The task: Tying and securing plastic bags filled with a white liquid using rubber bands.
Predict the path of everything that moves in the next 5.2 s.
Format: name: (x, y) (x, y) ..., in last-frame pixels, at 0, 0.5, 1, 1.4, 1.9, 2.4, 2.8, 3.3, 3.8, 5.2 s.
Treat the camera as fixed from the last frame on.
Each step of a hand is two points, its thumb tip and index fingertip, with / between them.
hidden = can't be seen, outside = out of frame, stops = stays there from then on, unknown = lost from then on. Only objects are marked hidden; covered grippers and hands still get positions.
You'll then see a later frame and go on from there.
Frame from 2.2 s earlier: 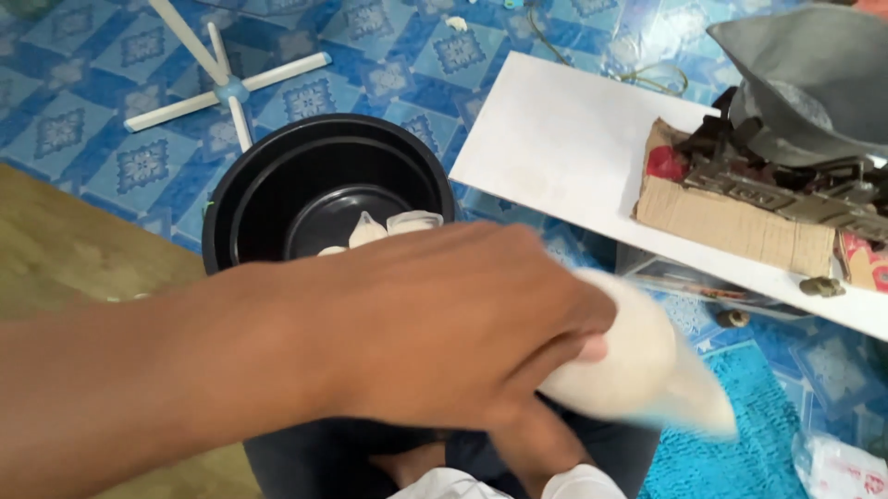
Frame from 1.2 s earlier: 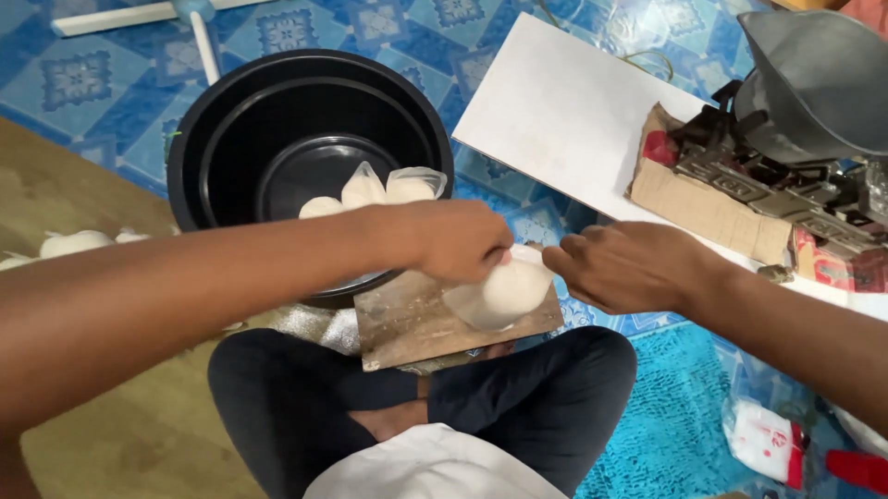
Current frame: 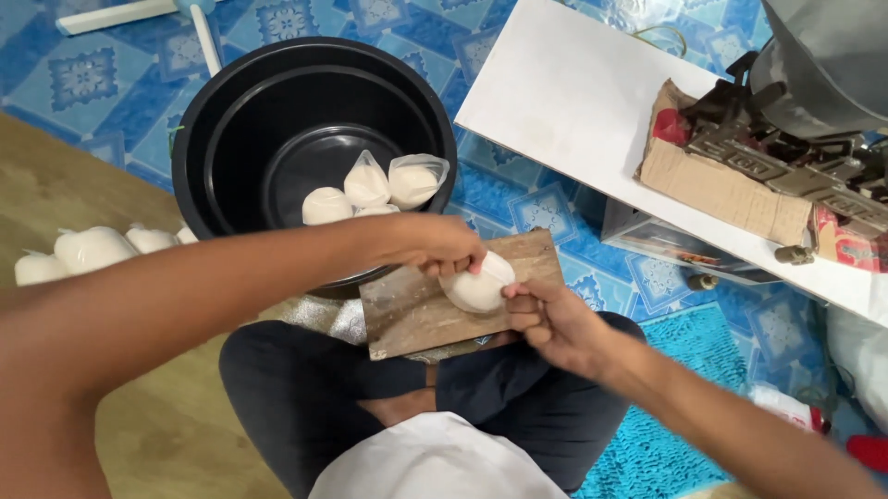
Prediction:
white filled plastic bag: (479, 283) (504, 325) (549, 398) (467, 271) (467, 283) (461, 273) (455, 273) (461, 276) (463, 268) (454, 268)
left hand: (478, 268)/(463, 268) (589, 250)/(568, 263) (487, 362)/(453, 366) (441, 263)/(414, 294) (457, 274)/(454, 280) (459, 259)/(460, 278) (444, 260)/(458, 271) (454, 260)/(453, 255) (467, 263)/(459, 235) (460, 249)/(464, 254)
right hand: (516, 288)/(512, 292) (541, 277)/(545, 300) (574, 265)/(570, 266) (499, 265)/(474, 259) (495, 282)/(496, 288) (487, 269)/(480, 286) (481, 303)/(463, 276) (477, 271)/(504, 242) (478, 266)/(477, 262) (467, 263)/(475, 266)

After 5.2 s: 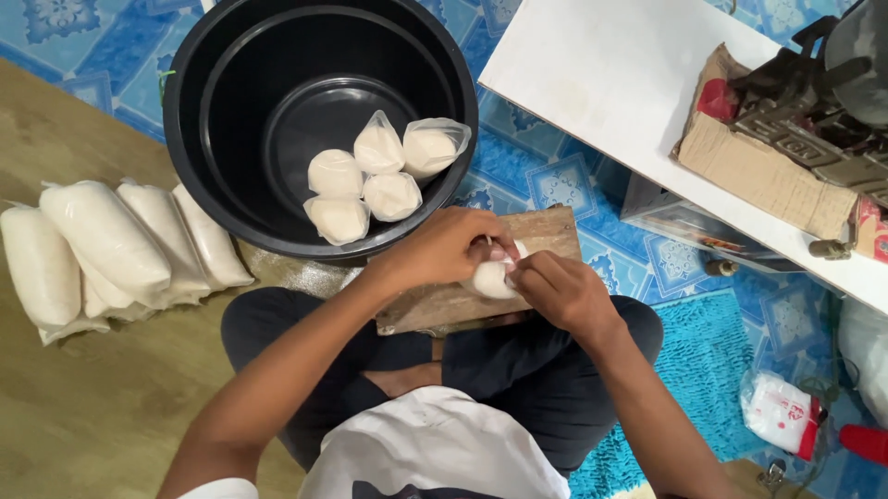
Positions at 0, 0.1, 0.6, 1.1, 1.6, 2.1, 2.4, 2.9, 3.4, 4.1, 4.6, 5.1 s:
left hand: (501, 252)/(504, 257) (496, 254)/(501, 258) (501, 239)/(504, 247) (501, 285)/(511, 249) (501, 247)/(499, 254) (498, 233)/(501, 244) (500, 241)/(500, 246) (510, 264)/(501, 257) (512, 267)/(511, 267) (497, 261)/(507, 224) (504, 266)/(510, 263) (504, 263)/(500, 262)
right hand: (511, 273)/(518, 275) (506, 275)/(514, 275) (519, 264)/(512, 271) (515, 268)/(522, 269) (507, 270)/(520, 284) (505, 290)/(520, 314) (513, 284)/(526, 296) (514, 267)/(516, 253) (518, 259)/(515, 251) (513, 265)/(515, 269) (513, 272)/(514, 274) (504, 294)/(515, 287)

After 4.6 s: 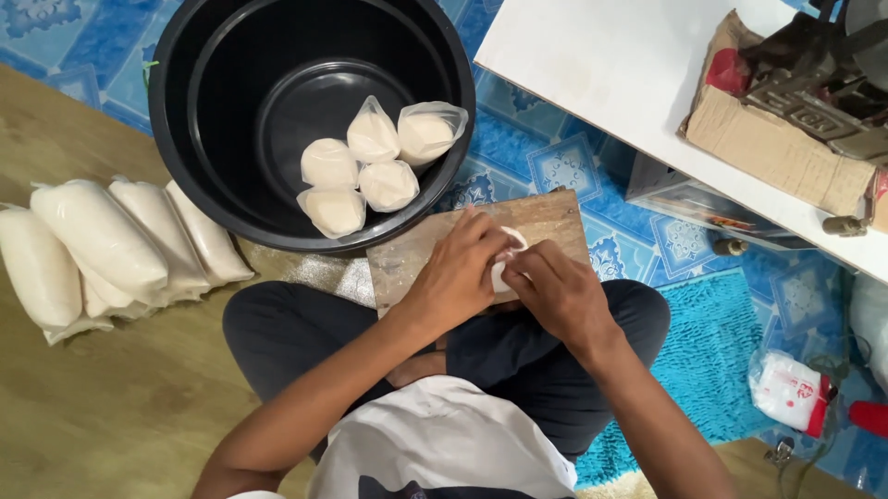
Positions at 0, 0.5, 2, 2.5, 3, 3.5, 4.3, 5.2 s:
white filled plastic bag: (504, 263) (488, 271) (499, 270) (496, 263) (503, 257) (500, 266) (633, 245) (615, 221)
left hand: (504, 258)/(510, 255) (504, 253)/(500, 253) (514, 265)/(507, 250) (517, 241)/(497, 238) (520, 319)/(492, 212) (505, 300)/(503, 231) (459, 278)/(464, 268) (457, 277)/(467, 272)
right hand: (513, 263)/(514, 266) (503, 287)/(515, 279) (519, 271)/(522, 270) (517, 266)/(513, 270) (568, 269)/(543, 287) (516, 270)/(477, 277) (716, 231)/(627, 167) (546, 287)/(635, 152)

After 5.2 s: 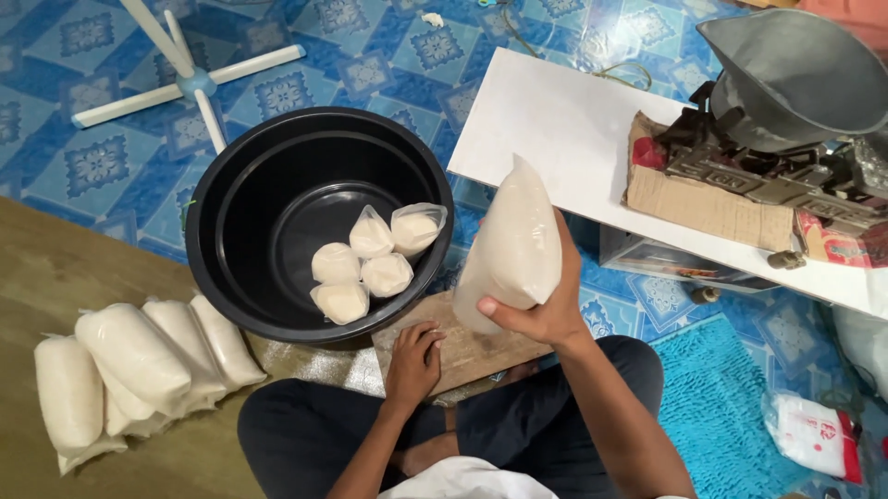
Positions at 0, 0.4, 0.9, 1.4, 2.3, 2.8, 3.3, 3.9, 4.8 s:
white filled plastic bag: (513, 249) (535, 252) (530, 256) (532, 267) (514, 273) (529, 259) (526, 250) (482, 289) (512, 264)
right hand: (475, 305)/(516, 203) (486, 313)/(548, 194) (491, 305)/(535, 198) (486, 335)/(511, 232) (555, 234)/(494, 234) (521, 301)/(558, 190) (550, 260)/(499, 188) (512, 225)/(445, 235) (545, 251)/(486, 214)

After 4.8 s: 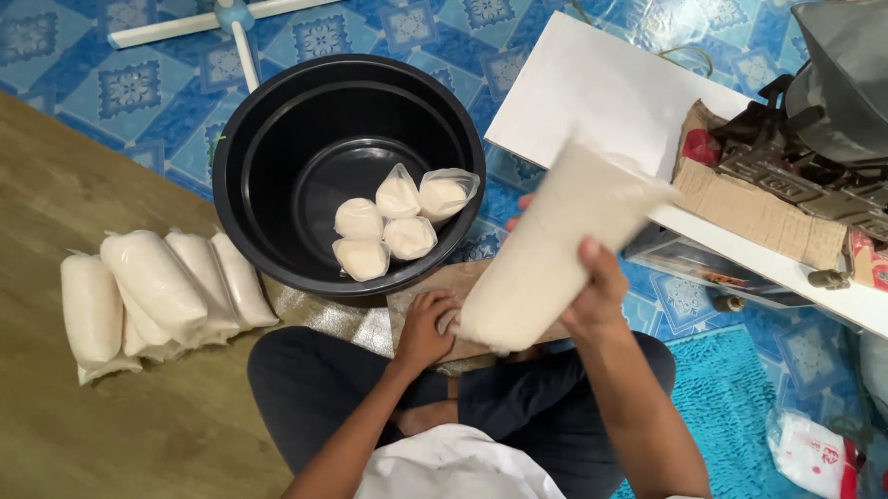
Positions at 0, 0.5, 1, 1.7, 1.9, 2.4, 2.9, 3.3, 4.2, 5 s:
white filled plastic bag: (558, 247) (499, 305) (502, 314) (380, 314) (361, 308) (250, 295) (164, 306) (106, 314) (95, 293) (103, 288)
left hand: (457, 320)/(459, 308) (528, 376)/(494, 269) (525, 367)/(497, 271) (316, 347)/(319, 255) (203, 352)/(197, 342) (282, 414)/(245, 431) (303, 408)/(264, 429) (314, 407)/(275, 429) (320, 404)/(284, 426) (325, 403)/(285, 424)
right hand: (600, 237)/(535, 190) (527, 247)/(470, 258) (539, 342)/(497, 353) (401, 367)/(415, 316) (359, 365)/(376, 318) (257, 334)/(273, 302) (158, 340)/(187, 312) (99, 348)/(132, 314) (92, 348)/(135, 289) (97, 331)/(67, 288)

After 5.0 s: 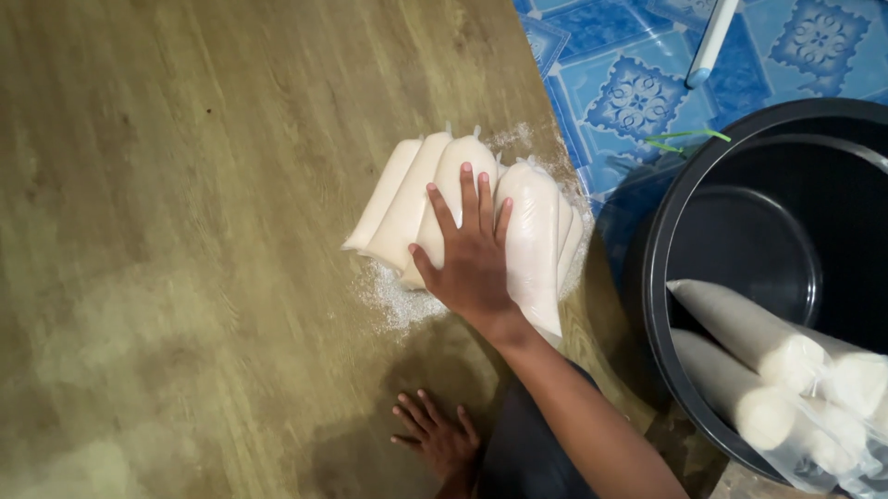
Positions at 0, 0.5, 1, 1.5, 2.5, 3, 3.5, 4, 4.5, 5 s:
white filled plastic bag: (451, 208) (444, 211) (427, 204) stops
white filled plastic bag: (531, 249) (531, 249) (531, 249) (531, 249) (490, 221) (459, 211) (465, 224) stops
white filled plastic bag: (382, 195) (382, 195) (382, 195) (382, 195) (382, 195) (382, 195) (382, 195) (382, 195) (382, 195) (365, 188)
left hand: (462, 409)/(418, 395) (463, 411)/(419, 396) (463, 409)/(420, 396) (464, 408)/(422, 393) (466, 406)/(423, 392) (468, 409)/(425, 394) (467, 406)/(424, 392) (465, 408)/(422, 393) (355, 293)/(326, 286) (411, 173)/(347, 161)
right hand: (413, 247)/(431, 186) (402, 246)/(420, 187) (398, 224)/(410, 179) (390, 250)/(402, 186) (465, 234)/(537, 174) (430, 220)/(501, 170) (528, 260)/(576, 228) (527, 252)/(568, 218) (584, 266)/(602, 253) (533, 251)/(584, 238)

